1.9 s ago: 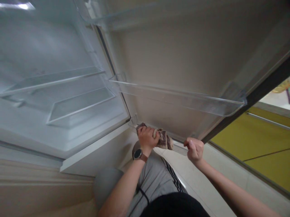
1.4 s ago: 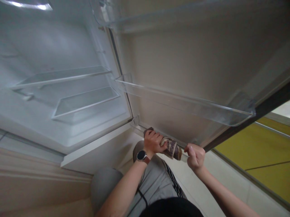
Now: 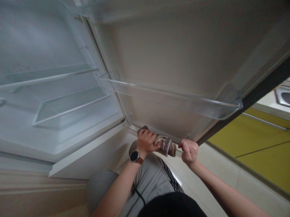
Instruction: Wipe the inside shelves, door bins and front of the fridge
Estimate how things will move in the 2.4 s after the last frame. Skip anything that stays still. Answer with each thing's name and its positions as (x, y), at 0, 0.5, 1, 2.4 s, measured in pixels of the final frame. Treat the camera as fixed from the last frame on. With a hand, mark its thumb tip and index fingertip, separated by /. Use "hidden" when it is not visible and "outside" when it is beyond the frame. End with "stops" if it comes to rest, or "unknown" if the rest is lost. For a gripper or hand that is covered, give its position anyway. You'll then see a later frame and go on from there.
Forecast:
brown patterned cloth: (160, 143) (139, 132) (166, 144) (162, 141)
left hand: (160, 140)/(155, 139) (139, 127)/(138, 130) (166, 142)/(163, 141) (158, 143)/(163, 134)

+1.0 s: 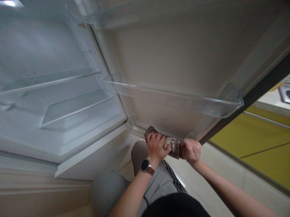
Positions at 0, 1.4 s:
left hand: (168, 142)/(165, 142) (160, 144)/(165, 135)

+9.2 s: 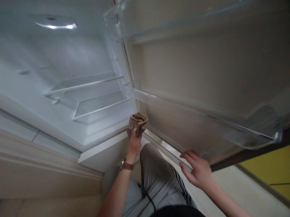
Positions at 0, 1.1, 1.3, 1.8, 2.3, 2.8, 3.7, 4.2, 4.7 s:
brown patterned cloth: hidden (144, 131) (143, 129) (144, 129) (145, 132) (166, 146) (144, 121) (158, 132) (169, 142)
fridge door with clear bins: (195, 89) (195, 83) (192, 82) (184, 79) (187, 81) (190, 79) (192, 84) (192, 87) (198, 85)
right hand: (181, 162)/(181, 160) (195, 159)/(192, 161) (195, 160)/(192, 162) (194, 159)/(195, 167) (197, 158)/(196, 165) (204, 163)/(195, 160) (194, 161)/(190, 164) (194, 161)/(191, 164) (198, 159)/(197, 158)

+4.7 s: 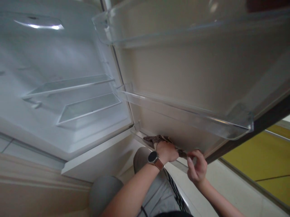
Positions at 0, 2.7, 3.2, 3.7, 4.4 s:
brown patterned cloth: (162, 143) (166, 145) (150, 134) (165, 144) (180, 150)
fridge door with clear bins: (186, 87) (182, 89) (185, 91) (178, 85) (172, 79)
left hand: (177, 152)/(173, 152) (176, 152)/(171, 151) (150, 135)/(149, 137) (176, 152)/(172, 154) (194, 155)/(187, 156)
right hand: (190, 158)/(189, 157) (193, 157)/(193, 158) (189, 159)/(190, 159) (198, 175)/(197, 163) (233, 141)/(237, 134)

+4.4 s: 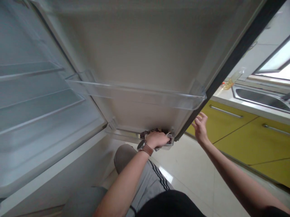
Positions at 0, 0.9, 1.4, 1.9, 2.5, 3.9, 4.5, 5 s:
brown patterned cloth: (158, 136) (161, 135) (162, 136) (163, 136) (163, 137) (176, 134) (174, 139) (152, 145)
left hand: (170, 138)/(164, 140) (166, 131)/(167, 137) (166, 132)/(166, 136) unknown
right hand: (195, 118)/(198, 112) (192, 118)/(189, 113) stops

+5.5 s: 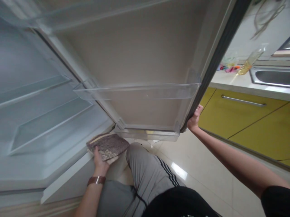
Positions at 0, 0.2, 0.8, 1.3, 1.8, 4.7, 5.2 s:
brown patterned cloth: (109, 146) (104, 144) (127, 142) (158, 146) (148, 145) (118, 143) (122, 130)
fridge door with clear bins: (142, 67) (143, 67) (144, 68) (141, 68) (140, 73) (146, 77) (146, 75)
left hand: (100, 148)/(105, 145) (94, 144)/(100, 140) (118, 142)/(125, 137) (150, 144)/(157, 143) (137, 145)/(140, 140) (108, 140)/(113, 138) (134, 136)/(131, 131)

